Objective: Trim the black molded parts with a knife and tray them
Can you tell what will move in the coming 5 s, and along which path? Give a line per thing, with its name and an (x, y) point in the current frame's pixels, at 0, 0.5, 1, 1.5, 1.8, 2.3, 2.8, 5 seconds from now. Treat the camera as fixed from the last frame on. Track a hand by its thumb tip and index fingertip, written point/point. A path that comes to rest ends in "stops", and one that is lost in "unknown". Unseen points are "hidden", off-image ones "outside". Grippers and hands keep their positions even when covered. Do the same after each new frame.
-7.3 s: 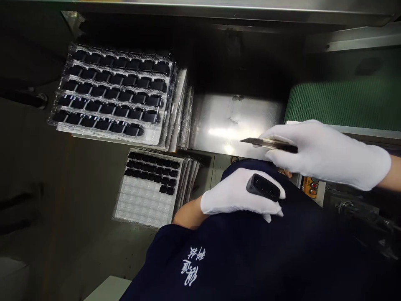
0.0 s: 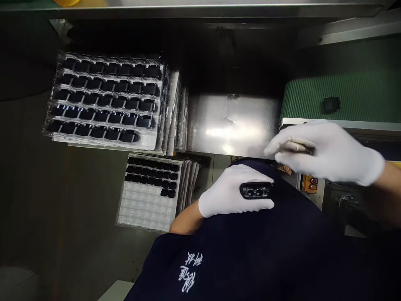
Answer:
slim metal utility knife: (294, 147) (252, 139) (248, 139) stops
black molded plastic shell: (256, 191) (234, 168) (237, 154) (330, 82) (323, 108) stops
black molded plastic part: hidden hidden hidden hidden hidden hidden outside (269, 149)
left hand: (277, 206)/(271, 192) (246, 177)/(247, 165) (242, 143)/(250, 147) (230, 145)/(236, 146) (224, 151)/(230, 151) (246, 154)/(248, 156) (369, 211)/(366, 203) unknown
right hand: (271, 152)/(269, 155) (248, 145)/(249, 143) (229, 167)/(228, 145) (322, 90)/(333, 80) (328, 88)/(345, 81) (369, 186)/(372, 181) outside (269, 148)/(270, 146)

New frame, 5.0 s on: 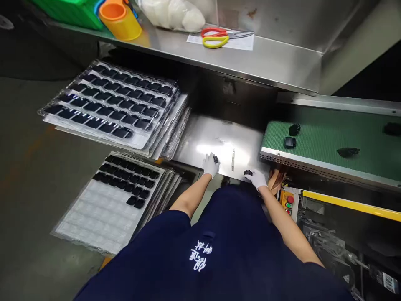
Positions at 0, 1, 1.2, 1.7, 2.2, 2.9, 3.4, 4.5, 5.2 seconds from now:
black molded plastic shell: (289, 143) (302, 157) (302, 189) (330, 264) (345, 273) outside outside hidden hidden
black molded plastic shell: (294, 130) (294, 130) (294, 130) (290, 132) (300, 179) (310, 213) (314, 222) (358, 253) (383, 274)
right hand: (248, 171)/(249, 170) (295, 183)/(295, 181) (309, 186)/(309, 184) (348, 267)/(327, 239) (352, 278)/(358, 273) outside outside (348, 250)/(351, 242) (375, 276)/(388, 273)

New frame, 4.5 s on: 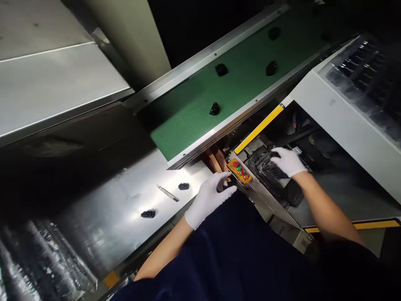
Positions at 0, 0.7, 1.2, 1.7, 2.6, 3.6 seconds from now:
black molded plastic shell: (276, 156) (295, 146) (276, 149) hidden hidden hidden
black molded plastic part: (148, 214) (148, 214) (148, 214) (148, 214) (140, 214) (200, 195)
left hand: (235, 187)/(232, 176) (223, 181)/(222, 181) unknown
right hand: (271, 160)/(270, 153) (293, 152)/(296, 143) (275, 153)/(277, 148) (235, 180)/(235, 174) (197, 186)/(202, 190) (207, 186)/(204, 183)

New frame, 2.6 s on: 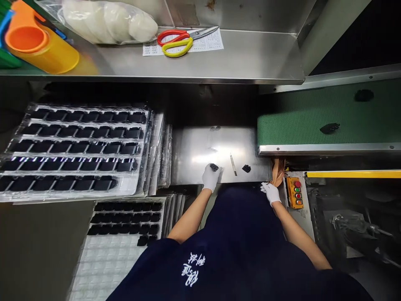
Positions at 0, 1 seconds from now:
black molded plastic part: (214, 167) (288, 195)
left hand: (222, 168)/(216, 166) (310, 208)/(295, 184)
right hand: (261, 179)/(260, 185) (284, 190)/(281, 184)

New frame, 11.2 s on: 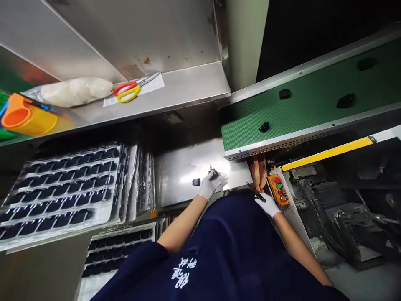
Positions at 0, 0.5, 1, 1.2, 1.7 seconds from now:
black molded plastic part: (214, 175) (190, 181) (187, 181) (201, 182) (191, 197)
left hand: (214, 171)/(218, 174) (185, 176)/(193, 183) (180, 173)/(196, 186) (191, 182)/(201, 186) (184, 194)/(187, 208)

